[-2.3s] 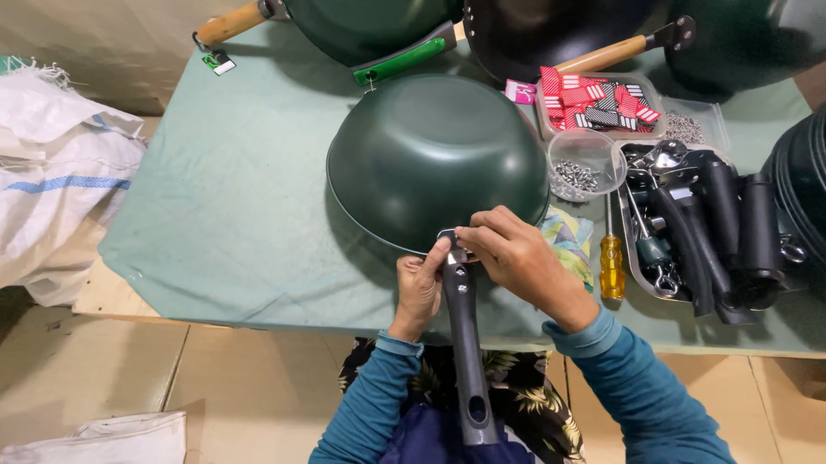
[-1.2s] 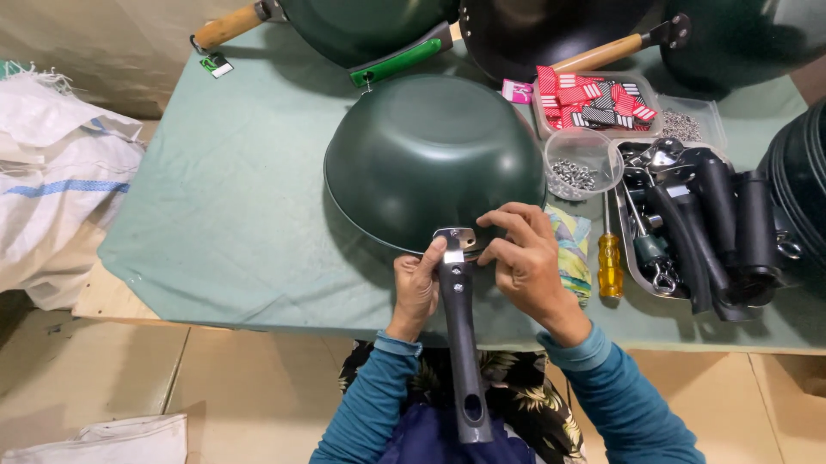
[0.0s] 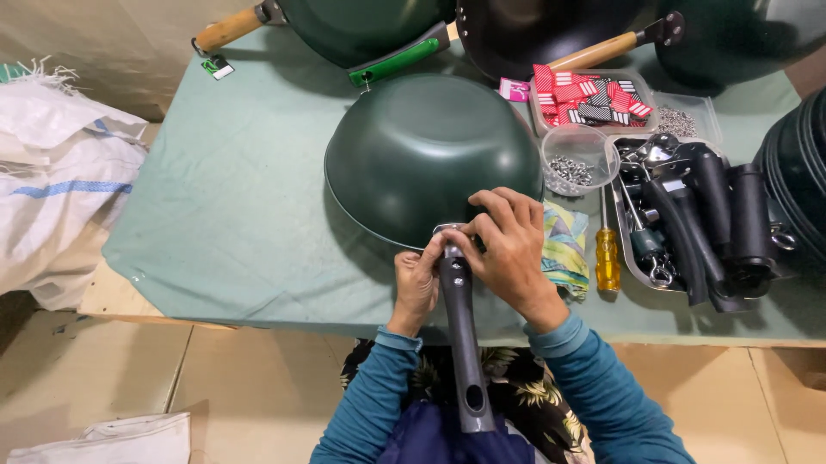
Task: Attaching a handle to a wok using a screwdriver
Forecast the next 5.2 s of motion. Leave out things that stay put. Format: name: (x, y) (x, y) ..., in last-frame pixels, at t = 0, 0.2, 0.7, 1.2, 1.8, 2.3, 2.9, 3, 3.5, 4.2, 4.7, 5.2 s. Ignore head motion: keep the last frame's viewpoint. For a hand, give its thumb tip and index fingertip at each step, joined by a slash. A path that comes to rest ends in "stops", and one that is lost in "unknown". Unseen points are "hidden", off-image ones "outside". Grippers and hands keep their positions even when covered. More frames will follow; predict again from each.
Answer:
green and yellow patterned cloth: (565, 250) (565, 250) (565, 250) (565, 250) (565, 250) (565, 250) (565, 250) (557, 239) (545, 244) (497, 264) (505, 268) (515, 272)
left hand: (440, 240)/(446, 243) (442, 243)/(446, 245) (441, 243)/(445, 246) (444, 242)/(448, 245) (442, 245)/(446, 248) (444, 245)/(447, 247) (447, 233)/(453, 239) (451, 231)/(458, 234) (441, 232)/(448, 230) (438, 239)/(445, 246) (447, 247)/(441, 283) (440, 260)/(430, 290)
right hand: (448, 225)/(466, 229) (452, 226)/(457, 227) (453, 224)/(464, 229) (462, 228)/(460, 224) (457, 228)/(470, 237) (456, 225)/(465, 236) (521, 238)/(547, 218) (527, 247)/(573, 219) (548, 265)/(547, 231) (499, 263)/(493, 253) (478, 290)/(469, 275) (497, 281)/(479, 271)

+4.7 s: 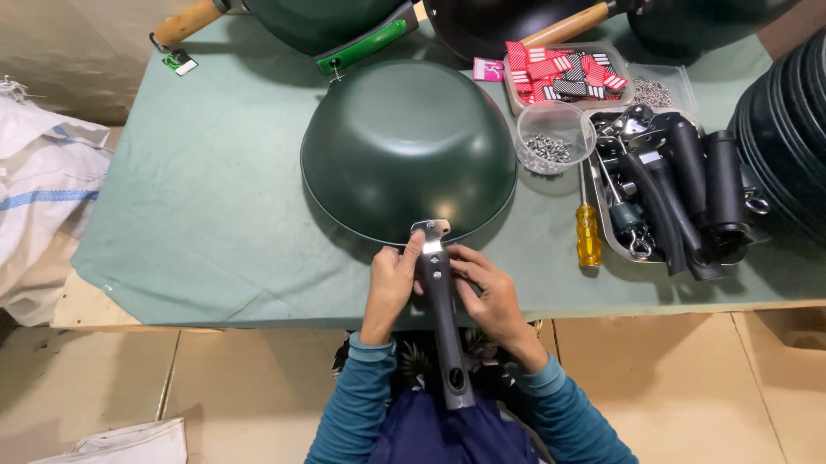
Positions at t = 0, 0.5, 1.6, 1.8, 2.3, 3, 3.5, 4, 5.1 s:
dark green wok with black handle: (408, 153) (409, 155) (422, 151) stops
green and yellow patterned cloth: (461, 252) (459, 259) (479, 271) stops
left hand: (422, 233)/(420, 271) (416, 247)/(409, 278) (528, 118)/(519, 114) (527, 118)/(519, 116) (529, 122)/(524, 120) (558, 98)/(546, 110) (515, 200)/(505, 211) (405, 268)/(419, 267) (424, 231)/(408, 209)
right hand: (456, 275)/(445, 260) (473, 264)/(454, 256) (537, 133)/(533, 133) (537, 131)/(538, 131) (535, 132)/(540, 134) (571, 108)/(563, 92) (514, 210)/(518, 199) (500, 250)/(494, 243) (476, 239)/(474, 230)

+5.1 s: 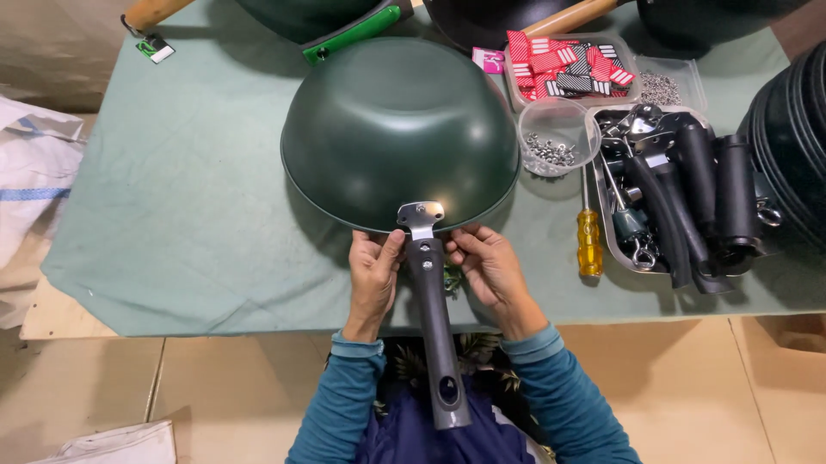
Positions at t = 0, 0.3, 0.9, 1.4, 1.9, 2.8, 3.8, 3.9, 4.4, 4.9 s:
left hand: (399, 228)/(383, 205) (410, 229)/(410, 217) (404, 229)/(406, 220) (405, 227)/(408, 225) (410, 226)/(412, 230) (408, 226)/(411, 227) (413, 225)/(417, 226) (416, 223)/(419, 225) (413, 223)/(416, 227) (408, 226)/(411, 224)
right hand: (455, 235)/(453, 225) (435, 227)/(436, 215) (430, 229)/(435, 201) (437, 228)/(439, 211) (477, 237)/(479, 229) (430, 223)/(428, 211) (436, 221)/(432, 219) stops

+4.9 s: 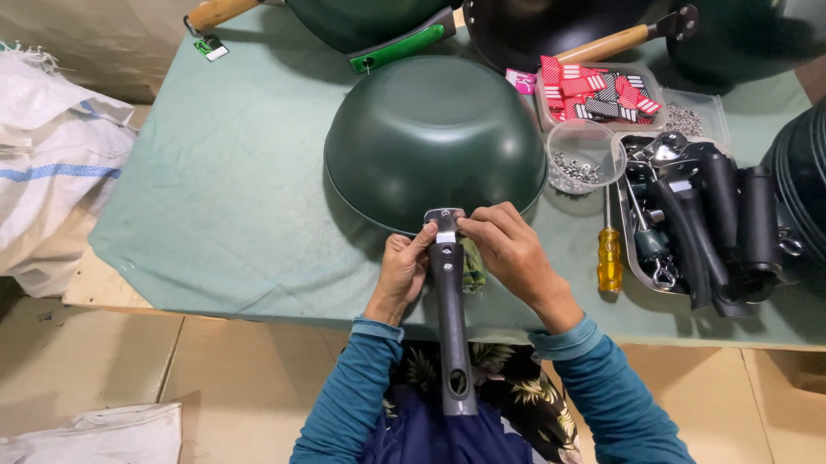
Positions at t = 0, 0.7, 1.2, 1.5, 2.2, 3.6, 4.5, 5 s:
left hand: (429, 233)/(433, 231) (433, 231)/(439, 231) (432, 232)/(436, 236) (435, 229)/(438, 232) (437, 228)/(438, 239) (436, 230)/(438, 238) (440, 230)/(438, 245) (445, 230)/(453, 231)
right hand: (463, 224)/(459, 222) (462, 224)/(456, 223) (462, 223)/(457, 220) (460, 221)/(453, 222) (499, 227)/(481, 235) (484, 224)/(471, 215) (466, 227)/(473, 233) (466, 235)/(473, 235)

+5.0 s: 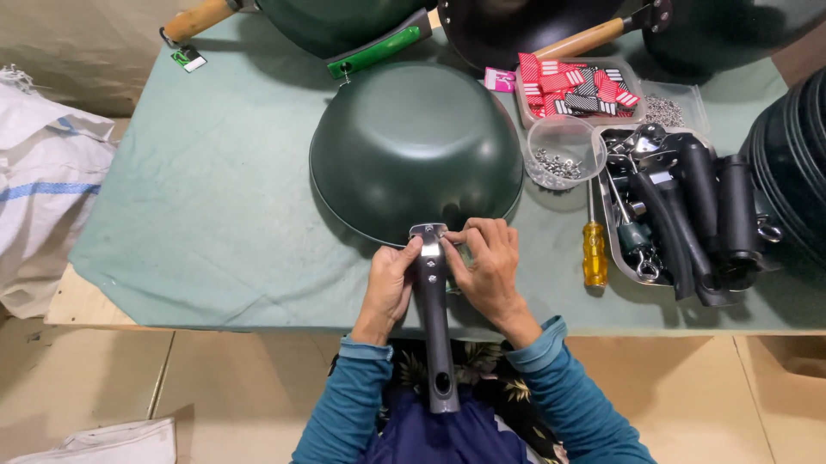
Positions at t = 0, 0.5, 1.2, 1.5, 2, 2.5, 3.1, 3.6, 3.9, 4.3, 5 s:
small silver screw: hidden hidden hidden hidden hidden hidden hidden hidden hidden (572, 131) (482, 226)
left hand: (425, 234)/(433, 234) (410, 266)/(397, 252) (565, 146)/(566, 149) (567, 144)/(564, 148) (563, 128)/(565, 139) (561, 123)/(564, 134) (566, 127)/(559, 140) (558, 135)/(561, 142) (572, 122)/(574, 123) (568, 137)/(571, 128) (419, 232)/(418, 250)
right hand: (445, 238)/(451, 238) (443, 241)/(449, 240) (578, 135)/(570, 136) (561, 130)/(561, 135) (554, 136)/(563, 134) (553, 130)/(563, 138) (566, 130)/(565, 130) (582, 115)/(575, 105) (597, 110)/(599, 99) (582, 128)/(579, 127) (490, 218)/(481, 212)

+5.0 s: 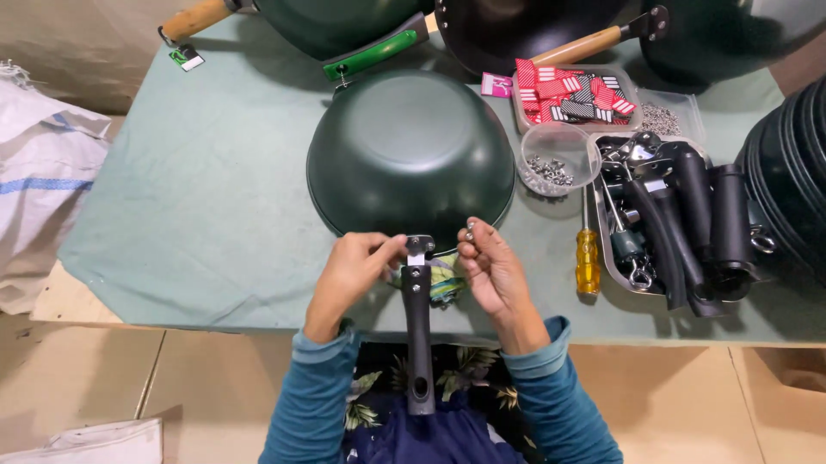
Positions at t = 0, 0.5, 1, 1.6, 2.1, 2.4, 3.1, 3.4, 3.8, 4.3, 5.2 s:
small silver screw: (470, 235) (450, 252) (452, 262) hidden hidden hidden hidden hidden hidden hidden hidden
left hand: (405, 240)/(405, 257) (387, 265)/(394, 259) (390, 238)/(382, 224) (399, 220)/(391, 213) (400, 220)/(392, 221) (401, 221)/(393, 220) (404, 227)/(403, 232) (405, 230)/(407, 237) (407, 234)/(409, 239) stops
right hand: (477, 227)/(469, 220) (457, 248)/(452, 242) (463, 257)/(458, 253) (414, 244)/(402, 240) (414, 236)/(406, 227) (410, 234)/(405, 223) (414, 247)/(412, 225) (416, 253)/(415, 226) (485, 250)/(481, 245) (440, 233)/(428, 219) (460, 220)/(440, 230)

